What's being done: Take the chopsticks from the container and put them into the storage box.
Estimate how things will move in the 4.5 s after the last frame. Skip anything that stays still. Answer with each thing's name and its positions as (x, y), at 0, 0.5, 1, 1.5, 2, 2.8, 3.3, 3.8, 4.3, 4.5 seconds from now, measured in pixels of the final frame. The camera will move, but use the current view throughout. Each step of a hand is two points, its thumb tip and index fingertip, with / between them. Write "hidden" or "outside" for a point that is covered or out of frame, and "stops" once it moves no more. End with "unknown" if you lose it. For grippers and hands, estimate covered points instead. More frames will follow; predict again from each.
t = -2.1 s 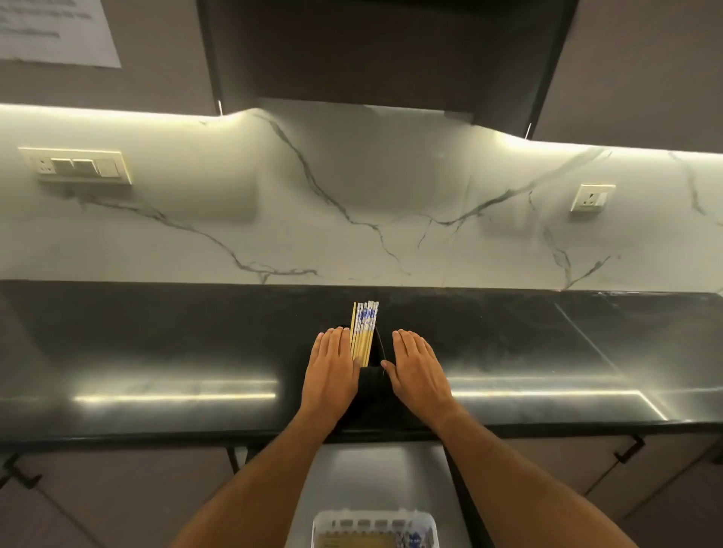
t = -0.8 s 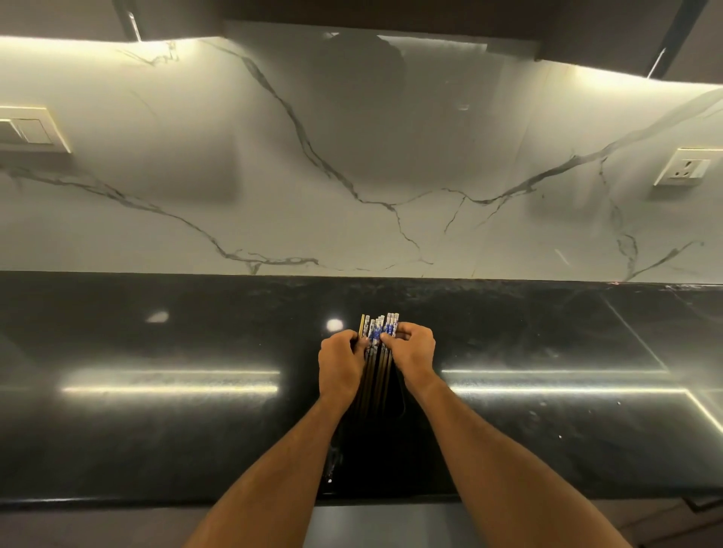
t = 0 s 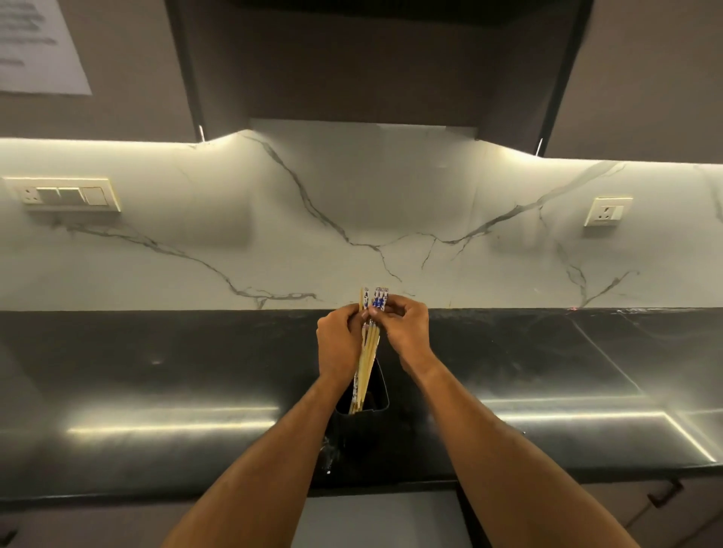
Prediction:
bunch of wooden chopsticks with blue-white tops: (368, 350) (374, 397) (393, 425) (411, 410) (410, 376) (409, 395) (398, 405) (389, 412) (382, 473) (386, 518)
left hand: (365, 309)/(371, 306) (374, 349)/(383, 343) (387, 374)/(392, 374) (395, 355)/(407, 357) (389, 375)/(394, 365) (386, 406)/(394, 393) (392, 417)/(393, 424) (375, 431)/(376, 431) (360, 490)/(369, 473) (360, 533)/(368, 525)
right hand: (370, 311)/(372, 299) (378, 347)/(377, 339) (394, 368)/(390, 355) (411, 355)/(408, 352) (430, 341)/(428, 340) (443, 365)/(444, 360) (422, 367)/(422, 362) (425, 368)/(417, 367) (403, 484)/(402, 479) (411, 526)/(406, 524)

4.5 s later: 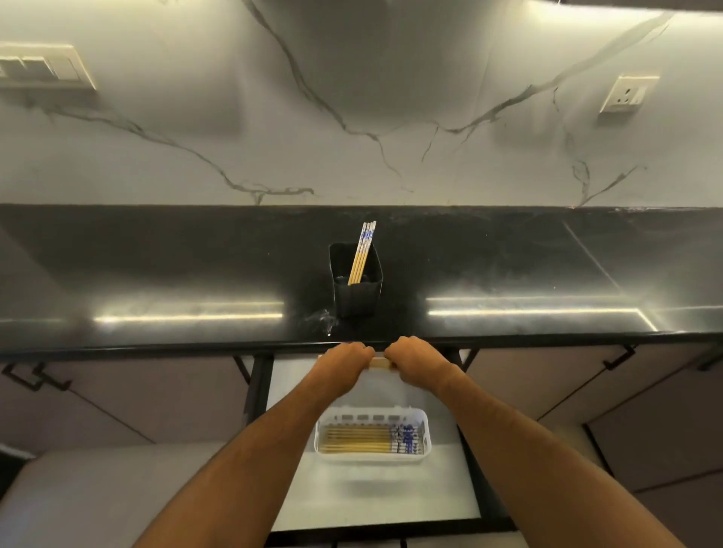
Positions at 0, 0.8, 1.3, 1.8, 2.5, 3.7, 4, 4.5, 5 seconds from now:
bunch of wooden chopsticks with blue-white tops: (377, 363) (369, 427) (367, 432) (368, 432) hidden hidden hidden hidden hidden
left hand: (356, 373)/(362, 368) (342, 434)/(351, 428) (341, 442)/(349, 415) (343, 437)/(350, 412) (355, 396)/(346, 368) (363, 236)/(347, 216) (367, 234)/(355, 228) (360, 235)/(360, 245) (361, 232)/(362, 241)
right hand: (398, 368)/(394, 367) (389, 431)/(384, 427) (393, 438)/(387, 429) (392, 434)/(385, 425) (387, 391)/(395, 359) (376, 232)/(389, 207) (373, 232)/(384, 217) (364, 234)/(365, 226) (363, 226)/(366, 218)

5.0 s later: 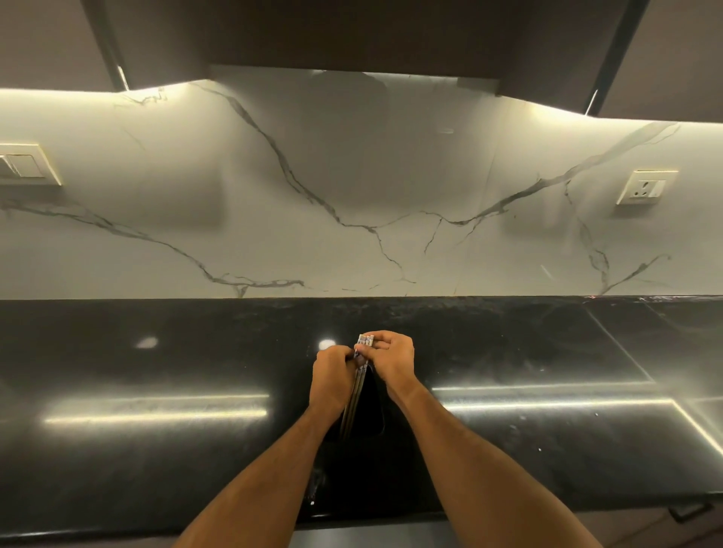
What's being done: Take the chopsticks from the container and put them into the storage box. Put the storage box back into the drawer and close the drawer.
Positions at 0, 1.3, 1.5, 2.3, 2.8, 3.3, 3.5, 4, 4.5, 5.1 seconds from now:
bunch of wooden chopsticks with blue-white tops: (356, 386) (362, 360) (361, 369) (373, 472) outside outside outside outside hidden hidden
left hand: (356, 357)/(357, 372) (369, 382)/(376, 393) (363, 397)/(372, 413) (336, 529)/(337, 519) outside outside outside outside outside outside
right hand: (358, 350)/(362, 339) (385, 351)/(402, 317) (387, 373)/(393, 338) (419, 526)/(417, 524) outside outside outside outside outside outside

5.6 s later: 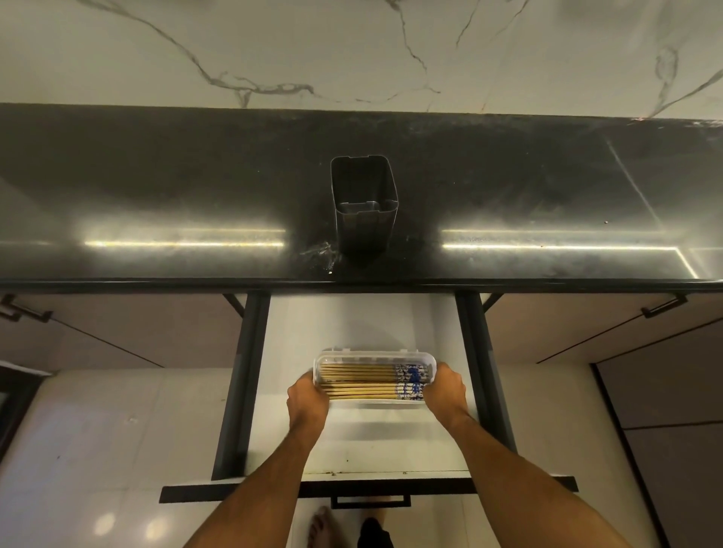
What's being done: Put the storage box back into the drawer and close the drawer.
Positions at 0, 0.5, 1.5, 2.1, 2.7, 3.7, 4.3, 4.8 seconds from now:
kitchen drawer with white interior and black handle: (365, 389) (365, 389) (365, 389) (365, 389) (367, 382) (363, 318) (366, 309) (364, 307)
left hand: (324, 379)/(326, 380) (327, 379)/(322, 376) (335, 456)/(321, 424) outside/(344, 525) outside/(358, 510) (370, 415)/(369, 402) (368, 327)/(369, 323) (376, 315)/(370, 317)
right hand: (420, 384)/(431, 371) (420, 382)/(429, 369) (417, 449)/(430, 410) outside/(418, 521) (384, 520)/(378, 498) (380, 402)/(375, 399) (373, 324)/(373, 317) (372, 304)/(372, 302)

